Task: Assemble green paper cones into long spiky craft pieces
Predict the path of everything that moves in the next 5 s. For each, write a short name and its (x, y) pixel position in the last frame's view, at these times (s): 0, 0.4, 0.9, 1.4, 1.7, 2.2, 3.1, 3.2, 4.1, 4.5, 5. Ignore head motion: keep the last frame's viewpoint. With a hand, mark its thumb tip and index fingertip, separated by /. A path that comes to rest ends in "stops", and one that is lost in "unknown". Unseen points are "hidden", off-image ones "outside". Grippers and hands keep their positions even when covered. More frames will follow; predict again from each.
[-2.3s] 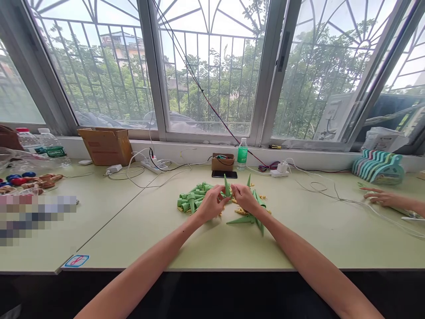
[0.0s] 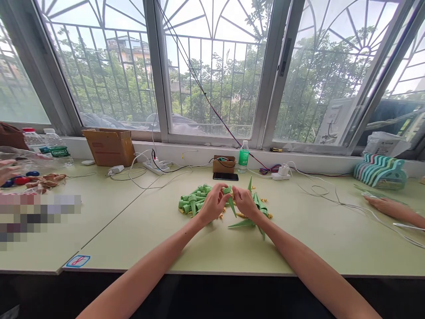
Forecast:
green paper cone: (230, 200) (229, 198) (225, 191) (228, 192) (230, 193) (230, 193) (228, 191) (228, 191) (231, 189) (229, 191) (232, 193)
left hand: (230, 194)/(229, 188) (229, 198)/(232, 192) (231, 195)/(228, 187) (223, 185)/(227, 186) (227, 188)/(228, 189) (231, 193)/(229, 188) (233, 200)/(230, 183) (233, 201)/(231, 184) (225, 187)/(226, 185) (228, 188)/(228, 190) (231, 189)/(231, 194)

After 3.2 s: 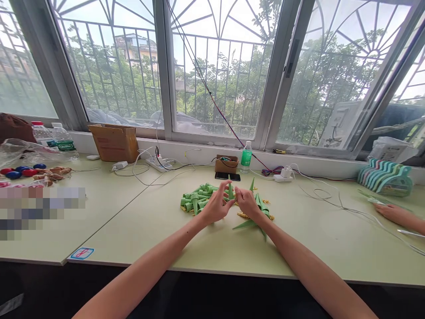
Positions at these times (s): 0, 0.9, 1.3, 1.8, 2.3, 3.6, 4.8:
left hand: (235, 200)/(233, 184) (227, 186)/(228, 185) (230, 188)/(230, 190) (233, 189)/(232, 194) (234, 192)/(233, 193) (236, 199)/(233, 189) (233, 194)/(229, 186)

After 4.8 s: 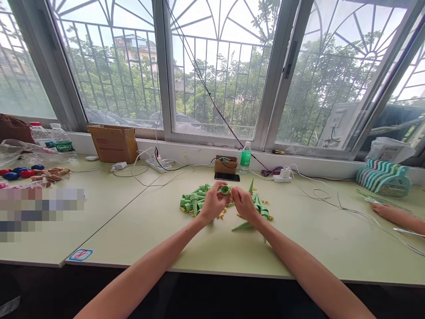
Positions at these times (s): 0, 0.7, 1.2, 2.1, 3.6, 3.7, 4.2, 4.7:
left hand: (232, 195)/(228, 187) (224, 183)/(226, 190) (225, 182)/(227, 196) (226, 184)/(226, 199) (229, 186)/(225, 201) stops

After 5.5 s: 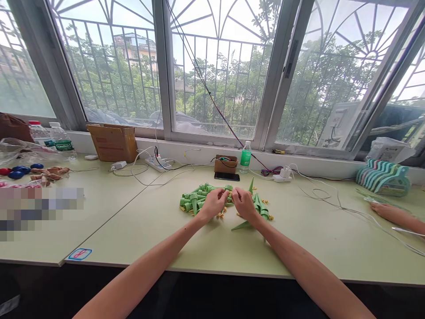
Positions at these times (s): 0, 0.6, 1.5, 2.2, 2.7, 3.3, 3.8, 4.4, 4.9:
green paper cone: (228, 191) (222, 191) (218, 191) (225, 204) (228, 219) stops
left hand: (229, 191)/(227, 199) (226, 193)/(227, 186) (223, 190)/(221, 186) (227, 195)/(225, 191) (232, 207)/(230, 207) (231, 202)/(230, 203) (230, 194)/(229, 200) (228, 192)/(228, 199) (226, 191)/(227, 195)
right hand: (234, 189)/(237, 200) (231, 192)/(234, 202) (228, 210)/(225, 211) (235, 194)/(236, 198) (236, 194)/(236, 197) (235, 194)/(235, 197) (231, 192)/(230, 196) (230, 192)/(228, 196) (229, 192)/(227, 196)

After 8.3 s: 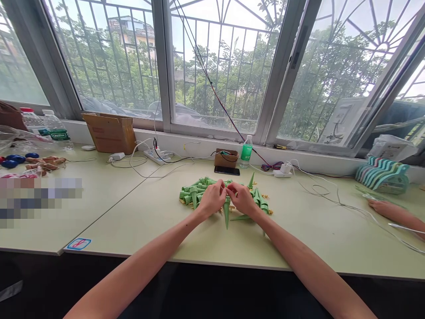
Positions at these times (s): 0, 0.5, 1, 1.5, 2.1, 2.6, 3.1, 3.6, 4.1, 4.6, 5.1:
green paper cone: (226, 212) (227, 212) (227, 211) (226, 212) (226, 215) (223, 207) (222, 196) (223, 197) (223, 192) stops
left hand: (225, 189)/(226, 191) (226, 189)/(226, 191) (226, 189)/(227, 190) (227, 188)/(227, 189) (230, 199)/(226, 202) (226, 192)/(226, 194) (221, 183)/(221, 184) (223, 184)/(223, 186) (228, 191)/(226, 184) stops
right hand: (228, 190)/(226, 193) (228, 190)/(227, 193) (228, 189)/(226, 193) (229, 187)/(226, 193) (233, 183)/(230, 188) stops

